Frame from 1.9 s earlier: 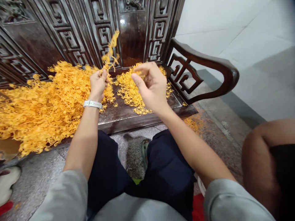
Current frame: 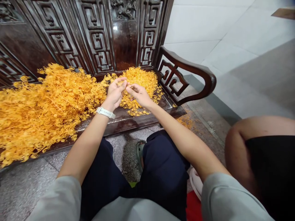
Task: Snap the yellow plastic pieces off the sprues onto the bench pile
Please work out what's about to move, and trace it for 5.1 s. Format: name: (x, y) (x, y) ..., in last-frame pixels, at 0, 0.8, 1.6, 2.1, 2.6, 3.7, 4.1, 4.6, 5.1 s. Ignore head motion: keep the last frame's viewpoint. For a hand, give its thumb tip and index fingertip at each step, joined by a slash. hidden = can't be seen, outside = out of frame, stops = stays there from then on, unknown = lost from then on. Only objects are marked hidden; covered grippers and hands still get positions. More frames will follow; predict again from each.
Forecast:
yellow plastic branched sprue: (112, 80) (106, 79) (110, 77) (111, 82) (108, 79) (114, 80) (119, 79) (106, 72) (112, 75)
left hand: (127, 81)/(125, 79) (103, 79)/(106, 76) (126, 85)/(124, 78) (115, 77)/(117, 76) (122, 80)/(123, 79) (128, 81)/(129, 81) (128, 83)/(130, 80) (110, 72)/(112, 68) (120, 74)/(119, 71)
right hand: (126, 88)/(128, 91) (114, 104)/(121, 108) (138, 81)/(137, 83) (129, 96)/(130, 96) (121, 94)/(129, 98) (129, 88)/(131, 94) (129, 91)/(132, 92) (153, 77)/(158, 66) (126, 87)/(129, 89)

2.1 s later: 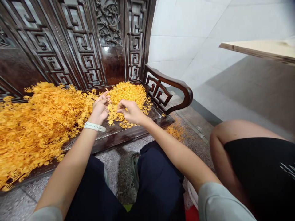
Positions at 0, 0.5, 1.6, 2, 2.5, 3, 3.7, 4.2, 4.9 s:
yellow plastic branched sprue: (101, 98) (98, 96) (103, 97) (108, 96) (96, 90) (101, 92) (93, 89) (99, 94) (90, 91)
left hand: (105, 94)/(106, 92) (111, 96)/(112, 95) (117, 97)/(118, 97) (117, 99)/(119, 96) (100, 90)/(101, 87) (108, 91)/(108, 89) (95, 91)/(93, 90) (106, 99)/(104, 94) (92, 91)/(91, 92)
right hand: (117, 111)/(119, 111) (110, 109)/(119, 112) (117, 104)/(120, 109) (117, 107)/(120, 107) (138, 93)/(142, 84) (115, 103)/(118, 104) (127, 101)/(127, 102) (114, 113)/(118, 115) (123, 98)/(120, 107)

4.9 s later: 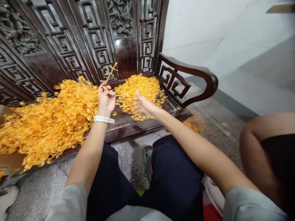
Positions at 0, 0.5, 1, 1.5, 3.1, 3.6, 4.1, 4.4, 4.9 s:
yellow plastic branched sprue: (104, 83) (109, 85) (106, 83) (107, 82) (112, 89) (101, 87) (115, 90) (119, 94) (123, 101)
left hand: (106, 84)/(105, 84) (120, 83)/(119, 85) (118, 85)/(118, 84) (111, 86)/(111, 87) (125, 88)/(125, 93) (108, 82)/(110, 88) (126, 87)/(124, 96) (139, 94)/(135, 103) (141, 99)/(135, 111)
right hand: (135, 89)/(132, 98) (134, 87)/(130, 98) (132, 104)/(132, 100) (153, 166)/(147, 168) (138, 86)/(139, 95) (140, 91)/(138, 96) (125, 96)/(128, 98) (136, 85)/(142, 94) unknown

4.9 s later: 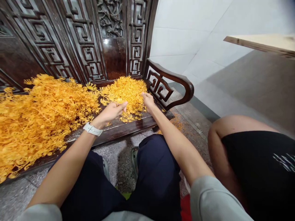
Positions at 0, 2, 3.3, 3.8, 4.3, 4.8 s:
yellow plastic branched sprue: (112, 103) (109, 125) (100, 140) (117, 126) (121, 129) (113, 134)
left hand: (130, 102)/(124, 113) (119, 100)/(121, 103) (112, 106)/(112, 113) (115, 93)/(119, 96) (121, 108)/(124, 111) (109, 113)/(113, 116)

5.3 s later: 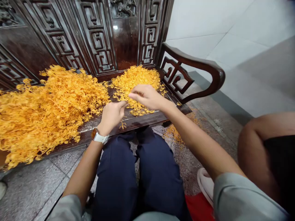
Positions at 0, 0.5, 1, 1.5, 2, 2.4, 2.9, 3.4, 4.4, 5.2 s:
yellow plastic branched sprue: (122, 122) (134, 116) (121, 128) (124, 129) (114, 113) (139, 105) hidden hidden hidden hidden
yellow plastic branched sprue: hidden hidden hidden hidden hidden hidden hidden hidden (102, 107) (128, 110)
left hand: (126, 105)/(127, 106) (121, 114)/(125, 114) (121, 105)/(123, 106) (130, 107)/(130, 109) (116, 96)/(111, 88) (138, 95)/(136, 83) (118, 110)/(116, 109) (102, 110)/(100, 110) (87, 97)/(87, 90) (100, 79)/(111, 86)
right hand: (130, 93)/(136, 98) (159, 66)/(168, 81) (146, 78)/(151, 80) (156, 78)/(156, 88) (157, 83)/(162, 74) (150, 110)/(150, 112) (193, 126)/(190, 133) (160, 129)/(160, 131) (108, 110)/(103, 112) (130, 102)/(132, 98)

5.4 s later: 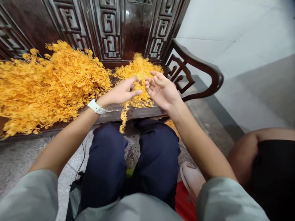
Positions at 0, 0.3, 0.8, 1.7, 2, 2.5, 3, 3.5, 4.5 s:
yellow plastic branched sprue: (134, 89) (129, 96) (130, 102) (133, 101) (132, 103) (130, 104) (115, 96) (122, 100) (130, 101)
left hand: (144, 91)/(140, 89) (133, 87)/(136, 83) (127, 99)/(129, 89) (127, 103)/(129, 94) (126, 105)/(125, 102) (125, 106)/(122, 107) (110, 95)/(107, 97) (120, 97)/(114, 96) (124, 101)/(121, 99)
right hand: (153, 76)/(154, 73) (157, 71)/(152, 80) (153, 85)/(145, 95) (146, 87)/(135, 98) (144, 87)/(138, 100) (149, 90)/(154, 103) (172, 87)/(172, 96) (153, 78)/(146, 85) (142, 86)/(141, 93)

